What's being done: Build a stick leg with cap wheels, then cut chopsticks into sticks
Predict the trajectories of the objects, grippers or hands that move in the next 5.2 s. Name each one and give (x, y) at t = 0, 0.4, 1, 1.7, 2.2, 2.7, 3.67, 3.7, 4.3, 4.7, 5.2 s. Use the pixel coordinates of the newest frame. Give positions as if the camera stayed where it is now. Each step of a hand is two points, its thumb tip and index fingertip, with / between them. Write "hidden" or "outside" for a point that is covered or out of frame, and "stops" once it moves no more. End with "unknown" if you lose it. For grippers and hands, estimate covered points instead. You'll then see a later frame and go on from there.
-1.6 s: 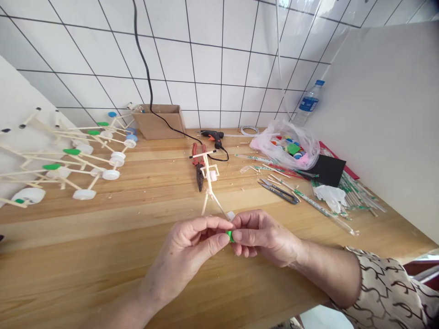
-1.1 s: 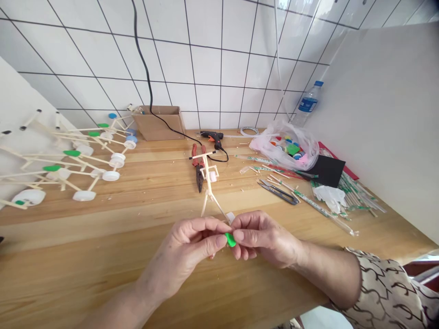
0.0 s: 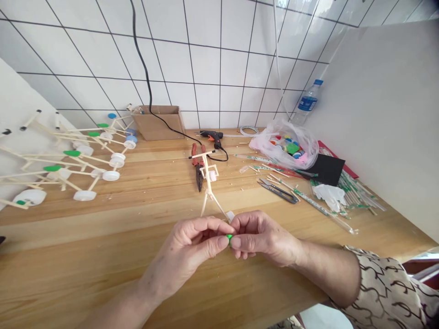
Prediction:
left hand: (231, 239)/(237, 237) (227, 235)/(231, 233) (224, 230)/(227, 230) (229, 235)/(234, 232) (227, 236)/(231, 238) (230, 238)/(232, 239) (229, 232)/(230, 234) (228, 233)/(230, 235) (227, 233)/(231, 236) (229, 235)/(232, 240) (232, 243)/(232, 244)
right hand: (229, 245)/(231, 245) (235, 226)/(234, 243) (236, 222)/(231, 239) (231, 236)/(229, 243) (234, 234)/(231, 248) (235, 233)/(233, 249) (229, 243)/(232, 246) (230, 243)/(232, 246) (232, 239)/(233, 251) (236, 235)/(232, 258) (235, 237)/(233, 261)

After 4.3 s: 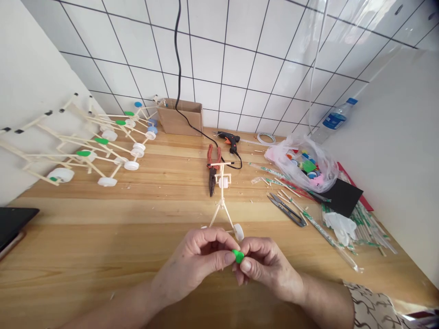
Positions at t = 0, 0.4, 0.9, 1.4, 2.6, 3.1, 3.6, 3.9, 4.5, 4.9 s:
small green clay piece: (238, 256) (239, 264) (241, 271) (241, 260) (236, 255) stops
left hand: (240, 257)/(243, 262) (242, 262)/(243, 266) (244, 270)/(242, 269) (241, 260)/(240, 260) (236, 255)/(241, 258) (235, 256)/(240, 257) (235, 258)/(241, 259) (235, 261)/(242, 257) (235, 257)/(244, 257) (235, 257)/(248, 257)
right hand: (242, 263)/(240, 271) (246, 259)/(237, 278) (246, 262)/(239, 281) (236, 274)/(243, 276) (239, 257)/(239, 258) (243, 262)/(242, 253) (238, 271)/(240, 256) (239, 267)/(241, 260) (245, 265)/(241, 261) (241, 264)/(238, 261)

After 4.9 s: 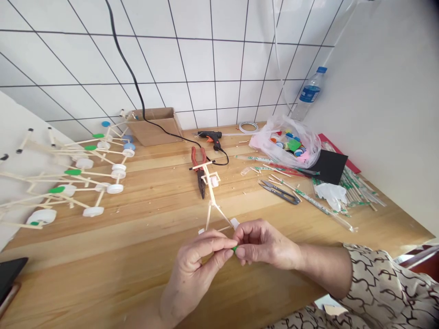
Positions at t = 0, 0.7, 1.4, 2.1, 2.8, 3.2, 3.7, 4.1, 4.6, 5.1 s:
left hand: (232, 251)/(243, 248) (232, 252)/(238, 251) (231, 247)/(241, 240) (231, 245)/(233, 243) (231, 247)/(237, 246) (229, 245)/(231, 246) (228, 247)/(234, 246) (230, 251)/(234, 249) (233, 251)/(240, 250) (236, 254)/(240, 255)
right hand: (236, 257)/(236, 253) (235, 254)/(236, 256) (236, 246)/(237, 251) (236, 245)/(238, 251) (238, 246)/(239, 254) (241, 252)/(237, 237) (238, 265)/(237, 245) (237, 258)/(236, 249) (238, 264)/(234, 247) (242, 261)/(233, 250)

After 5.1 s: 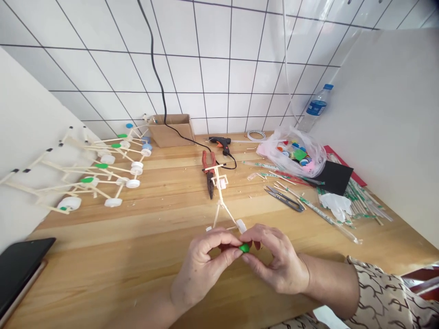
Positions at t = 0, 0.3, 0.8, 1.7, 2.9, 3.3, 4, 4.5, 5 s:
small green clay piece: (245, 248) (249, 225) (250, 214) (252, 206) stops
left hand: (241, 250)/(245, 252) (211, 217)/(215, 213) (209, 209)/(209, 208) (219, 220)/(218, 224) (210, 241)/(214, 234) (210, 240)/(214, 235) (211, 240)/(214, 231) (215, 227)/(212, 223) (210, 213)/(211, 215)
right hand: (247, 257)/(240, 245) (250, 234)/(247, 226) (250, 218)/(249, 214) (254, 209)/(250, 208) (243, 233)/(234, 222) (243, 233)/(235, 222) (243, 234)/(237, 223) (260, 204)/(255, 201) (260, 204)/(256, 204)

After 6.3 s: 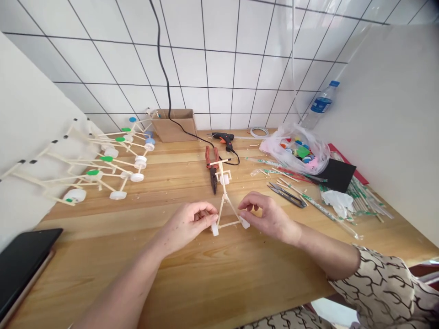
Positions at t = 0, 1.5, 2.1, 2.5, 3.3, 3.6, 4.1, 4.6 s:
left hand: (219, 215)/(219, 220) (235, 243)/(243, 227) (232, 241)/(240, 235) (233, 237)/(242, 232) (238, 239)/(242, 235) stops
right hand: (242, 213)/(240, 213) (241, 233)/(236, 236) (242, 236)/(235, 237) (241, 237)/(236, 236) (241, 241)/(238, 238) stops

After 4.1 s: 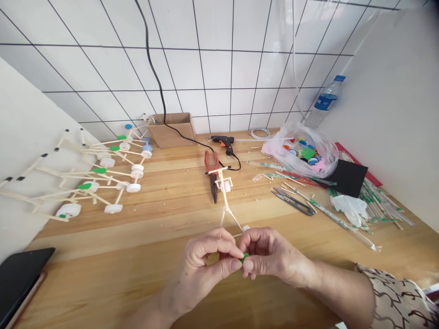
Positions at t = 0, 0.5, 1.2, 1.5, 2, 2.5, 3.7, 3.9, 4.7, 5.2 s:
right hand: (245, 269)/(242, 259) (244, 267)/(241, 261) (244, 264)/(241, 260) (244, 263)/(241, 263) (245, 263)/(240, 265) (244, 252)/(242, 264) (245, 254)/(241, 263) (246, 253)/(243, 264) (244, 261)/(241, 264) (245, 256)/(243, 267)

